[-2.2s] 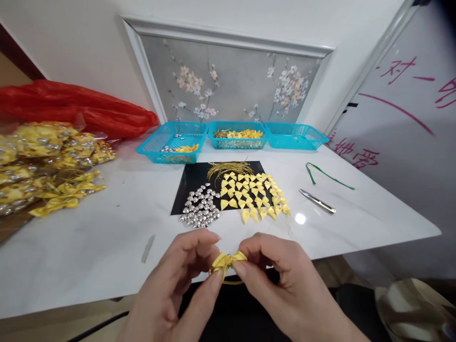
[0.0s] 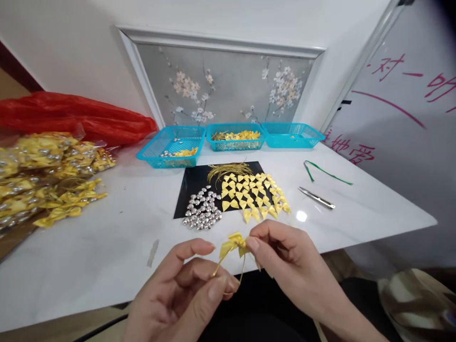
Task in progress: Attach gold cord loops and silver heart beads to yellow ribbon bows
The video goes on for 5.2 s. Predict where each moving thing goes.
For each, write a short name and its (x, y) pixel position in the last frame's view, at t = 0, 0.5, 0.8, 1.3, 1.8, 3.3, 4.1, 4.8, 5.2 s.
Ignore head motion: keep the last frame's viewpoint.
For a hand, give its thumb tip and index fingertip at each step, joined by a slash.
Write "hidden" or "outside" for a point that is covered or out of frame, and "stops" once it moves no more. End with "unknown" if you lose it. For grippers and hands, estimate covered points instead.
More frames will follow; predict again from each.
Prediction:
yellow ribbon bow with gold loop and silver bead: (235, 245) (231, 244) (228, 248) (218, 251) (225, 249) (216, 260) (220, 280) (217, 280) (219, 273)
right hand: (246, 238)/(250, 258) (241, 237)/(245, 253) (240, 242)/(242, 260) (235, 247)/(235, 258) (244, 247)/(235, 256) (241, 266)/(232, 273) (238, 273)/(233, 288) (244, 270)/(229, 291) (234, 290)/(225, 271)

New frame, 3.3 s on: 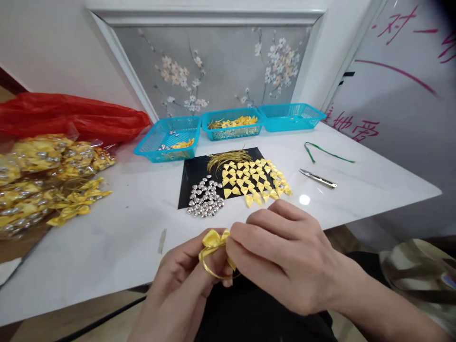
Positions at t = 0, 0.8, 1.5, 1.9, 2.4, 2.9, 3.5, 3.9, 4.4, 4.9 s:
yellow ribbon bow with gold loop and silver bead: (216, 242) (221, 260) (218, 260) (220, 254) (224, 248) (227, 250) (224, 248) (230, 250) (224, 250) (224, 249)
left hand: (233, 243)/(237, 258) (219, 256)/(231, 241) (213, 263)/(234, 246) (230, 256)/(236, 270) (223, 259)/(223, 239) (233, 254)/(232, 267) (219, 259)/(213, 238) (215, 256)/(224, 259) (218, 251)/(216, 254) (214, 251)/(214, 252)
right hand: (239, 245)/(233, 253) (238, 252)/(233, 265) (243, 248)/(230, 268) (234, 267)/(225, 251) (227, 245)/(238, 253) (226, 236)/(235, 252) (223, 249)/(237, 252) (221, 247)/(240, 254) (223, 251)/(234, 249) (219, 271)/(231, 252)

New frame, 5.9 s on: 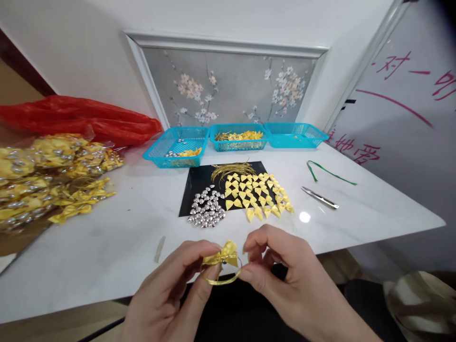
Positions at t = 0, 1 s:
yellow ribbon bow with gold loop and silver bead: (224, 256) (224, 268)
left hand: (211, 266)/(219, 254) (208, 276)/(227, 279)
right hand: (240, 268)/(243, 262) (247, 270)/(228, 287)

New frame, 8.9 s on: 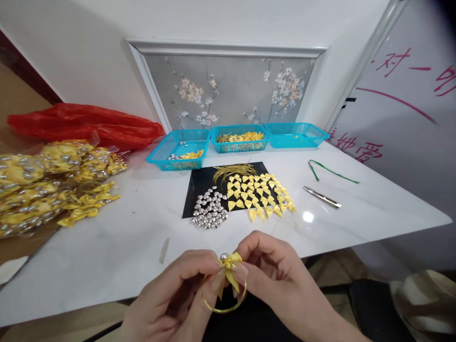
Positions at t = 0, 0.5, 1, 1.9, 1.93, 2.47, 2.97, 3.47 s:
yellow ribbon bow with gold loop and silver bead: (229, 269) (230, 267) (230, 252) (230, 234) (228, 235) (220, 239) stops
right hand: (224, 285)/(242, 272) (228, 276)/(244, 269) (292, 213)/(284, 212) (255, 249)/(254, 256) (257, 247)/(255, 256) (256, 249)/(265, 260) unknown

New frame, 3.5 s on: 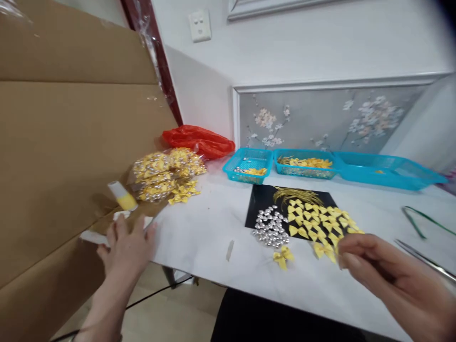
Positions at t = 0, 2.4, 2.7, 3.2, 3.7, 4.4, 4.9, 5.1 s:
yellow ribbon bow with gold loop and silver bead: (283, 257) (283, 257) (283, 257) (283, 257) (283, 257) (300, 277) (303, 304) (309, 302)
needle with thin yellow thread: hidden hidden outside (372, 311) (365, 297) hidden hidden hidden
left hand: (154, 221)/(145, 212) (262, 270)/(252, 278) unknown

